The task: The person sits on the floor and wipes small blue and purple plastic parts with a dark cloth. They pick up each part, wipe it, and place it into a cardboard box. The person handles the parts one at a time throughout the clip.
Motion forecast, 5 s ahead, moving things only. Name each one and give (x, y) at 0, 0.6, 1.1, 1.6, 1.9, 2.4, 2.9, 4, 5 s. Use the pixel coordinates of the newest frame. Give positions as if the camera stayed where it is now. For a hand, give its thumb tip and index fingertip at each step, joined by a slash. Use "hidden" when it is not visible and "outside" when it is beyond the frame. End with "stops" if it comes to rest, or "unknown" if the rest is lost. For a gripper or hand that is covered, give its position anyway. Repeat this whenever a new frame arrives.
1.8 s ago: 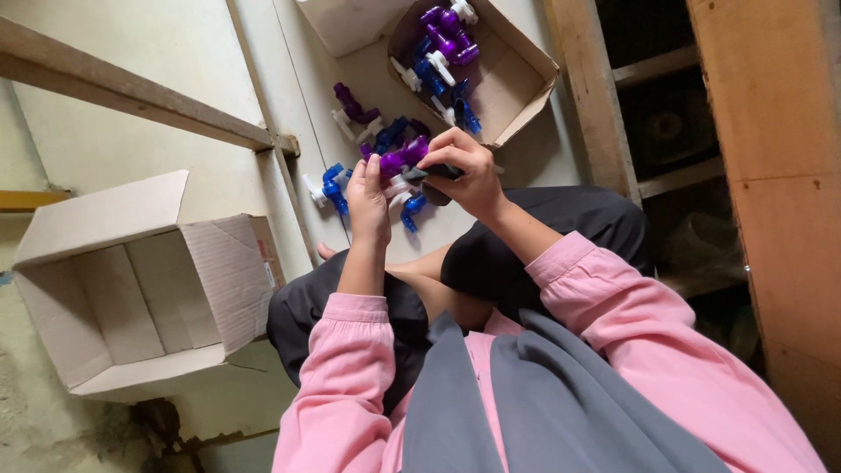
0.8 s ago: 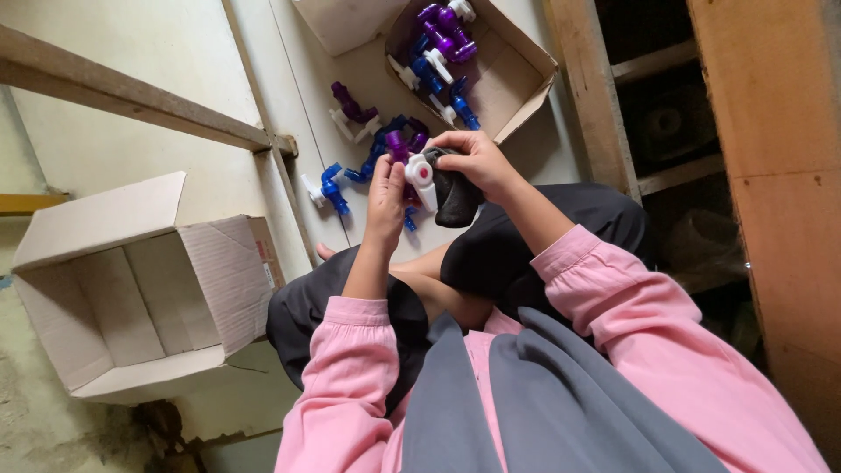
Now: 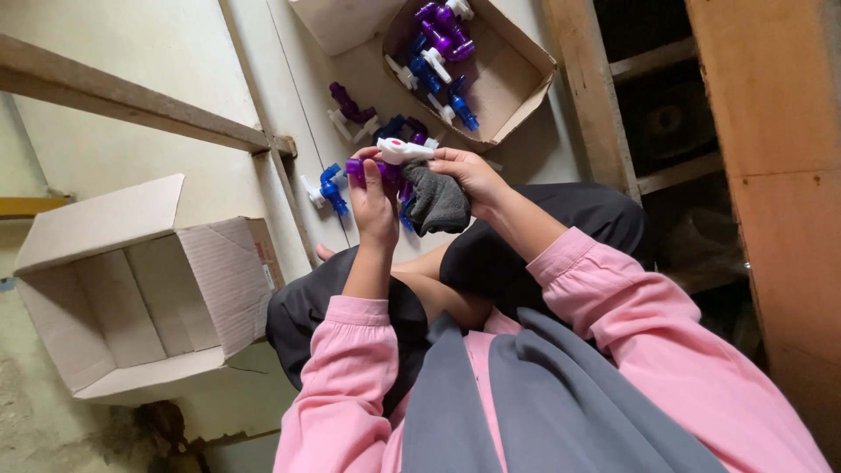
purple plastic tap with white handle: (385, 166) (388, 172) (379, 180) (392, 182) (415, 198) (399, 188) (377, 190) (450, 127) (450, 84)
dark grey cloth: (436, 198) (428, 218) (446, 189) (433, 182) (446, 171) (430, 202) (431, 254) (488, 175) (494, 127)
left hand: (366, 163)/(376, 151) (361, 157)/(376, 145) (351, 152)/(368, 133) (372, 156)/(389, 138) (386, 165)/(409, 144) (375, 163)/(389, 152) (364, 173)/(355, 144) (416, 174)/(421, 168) (430, 178)/(434, 170)
right hand: (428, 165)/(424, 157) (412, 186)/(409, 175) (423, 179)/(419, 162) (414, 184)/(405, 184) (431, 157)/(424, 148) (420, 175)/(406, 162) (396, 200)/(388, 202) (457, 140)/(460, 126) (457, 117)/(473, 100)

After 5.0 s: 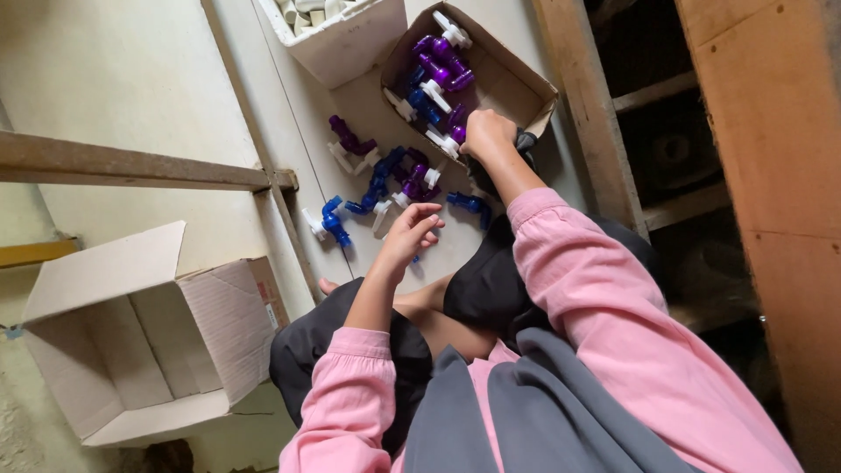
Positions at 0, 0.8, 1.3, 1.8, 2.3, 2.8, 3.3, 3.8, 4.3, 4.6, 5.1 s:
purple plastic tap with white handle: (453, 134) (456, 156) stops
blue plastic tap with white handle: (417, 255) (417, 255) (413, 231) (418, 234) (388, 218) (393, 229) (403, 240) (403, 245) (406, 224) stops
dark grey cloth: (499, 160) (497, 174) (492, 259) (475, 231) (450, 191) (434, 191) (425, 191) (423, 200) (464, 151) (405, 231) (444, 175)
left hand: (435, 217)/(439, 208) (435, 223)/(431, 209) (430, 270)/(425, 243) (430, 250)/(428, 242) (385, 236)/(373, 211) (399, 222)/(411, 220) (423, 232)/(404, 209) (426, 233)/(412, 214) (416, 226)/(401, 204) (402, 220)/(402, 214) (387, 217)/(406, 203)
right hand: (461, 151)/(478, 133) (476, 149)/(496, 117) (445, 266)/(467, 242) (476, 257)/(473, 211) (462, 167)/(478, 132) (417, 214)/(426, 177) (412, 213)/(425, 192) (407, 228)/(413, 197) (441, 165)/(455, 147) (408, 234)/(386, 222) (444, 201)/(437, 172)

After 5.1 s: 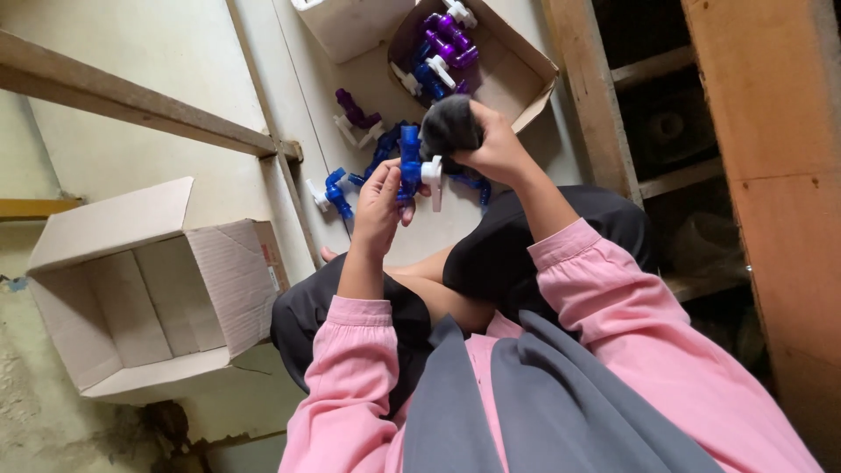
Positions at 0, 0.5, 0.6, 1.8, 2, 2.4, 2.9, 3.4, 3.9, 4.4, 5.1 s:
blue plastic tap with white handle: (414, 166) (398, 186) (405, 193) (394, 178) (398, 177) (398, 188) (405, 184) (369, 160) (382, 153) (389, 154) (390, 150)
dark grey cloth: (451, 127) (420, 168) (417, 167) (430, 174) (427, 165) (423, 199) (428, 197) (425, 162) (445, 140) (432, 167) (440, 170)
left hand: (394, 168)/(413, 158) (386, 168)/(397, 174) (389, 167)/(403, 174) (376, 168)/(389, 167) (387, 165)/(397, 170) (387, 169)/(393, 183) (398, 166)/(405, 177) (358, 162)/(350, 162) (378, 164)/(367, 150) (395, 163)/(384, 152) (398, 163)/(380, 147)
right hand: (450, 153)/(444, 125) (431, 180)/(422, 163) (424, 183)/(425, 163) (445, 186)/(426, 173) (437, 184)/(421, 163) (445, 204)/(416, 192) (447, 195)/(425, 193) (425, 169)/(419, 137) (438, 137)/(441, 108) (411, 173)/(413, 167) (422, 168)/(432, 138)

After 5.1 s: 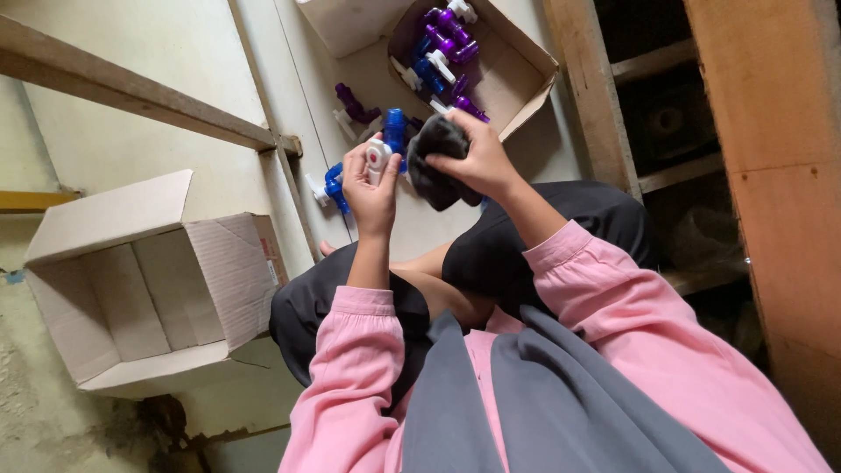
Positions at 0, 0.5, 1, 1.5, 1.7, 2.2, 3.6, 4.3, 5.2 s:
blue plastic tap with white handle: (390, 142) (407, 160) (399, 157) (401, 154) (419, 194) (390, 168) (378, 156) (399, 175) (372, 171)
dark grey cloth: (440, 162) (451, 167) (453, 179) (437, 185) (450, 173) (455, 117) (412, 155) (437, 193) (419, 224)
left hand: (397, 154)/(380, 139) (418, 172)/(410, 144) (416, 161)/(406, 154) (386, 146)/(405, 159) (408, 162)/(426, 190) (373, 150)/(392, 165) (389, 156)/(363, 135) (379, 151)/(396, 142) (337, 149)/(376, 146)
right hand: (422, 159)/(433, 130) (438, 161)/(443, 144) (433, 166)/(434, 151) (421, 169)/(417, 153) (434, 173)/(428, 161) (442, 119)/(444, 106) (398, 168)/(391, 150) (416, 157)/(418, 172) (387, 202)/(387, 196)

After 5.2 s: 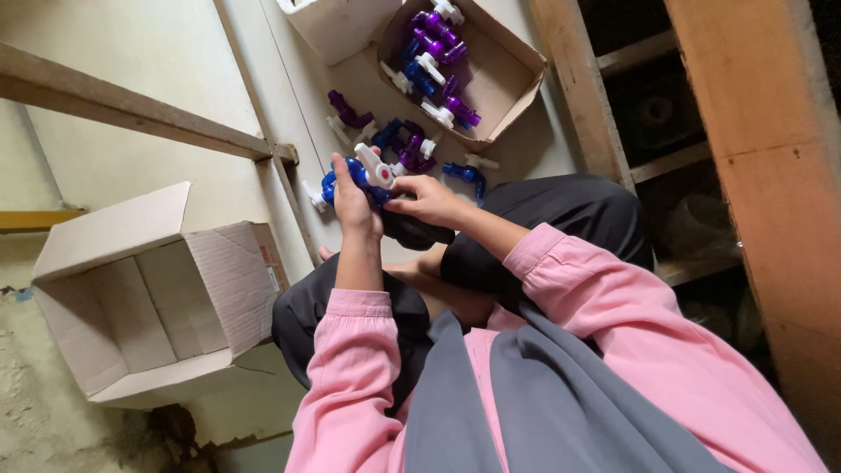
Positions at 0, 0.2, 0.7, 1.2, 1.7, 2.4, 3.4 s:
blue plastic tap with white handle: (367, 176) (371, 164) (384, 139) (419, 137) (510, 77) (485, 110) (473, 101)
dark grey cloth: (415, 226) (426, 216) (458, 186) (458, 191) (537, 116) (526, 115) (513, 134)
left hand: (331, 156)/(370, 151) (353, 155)/(354, 142) (359, 155)/(354, 136) (429, 171)/(434, 169) (430, 171)/(419, 146) (428, 173)/(419, 151) (436, 181)/(428, 161)
right hand: (383, 206)/(383, 200) (394, 188)/(388, 188) (426, 150)/(422, 139) (430, 147)/(431, 131) (516, 75)/(523, 69) (499, 108)/(513, 91) (474, 146)/(488, 109)

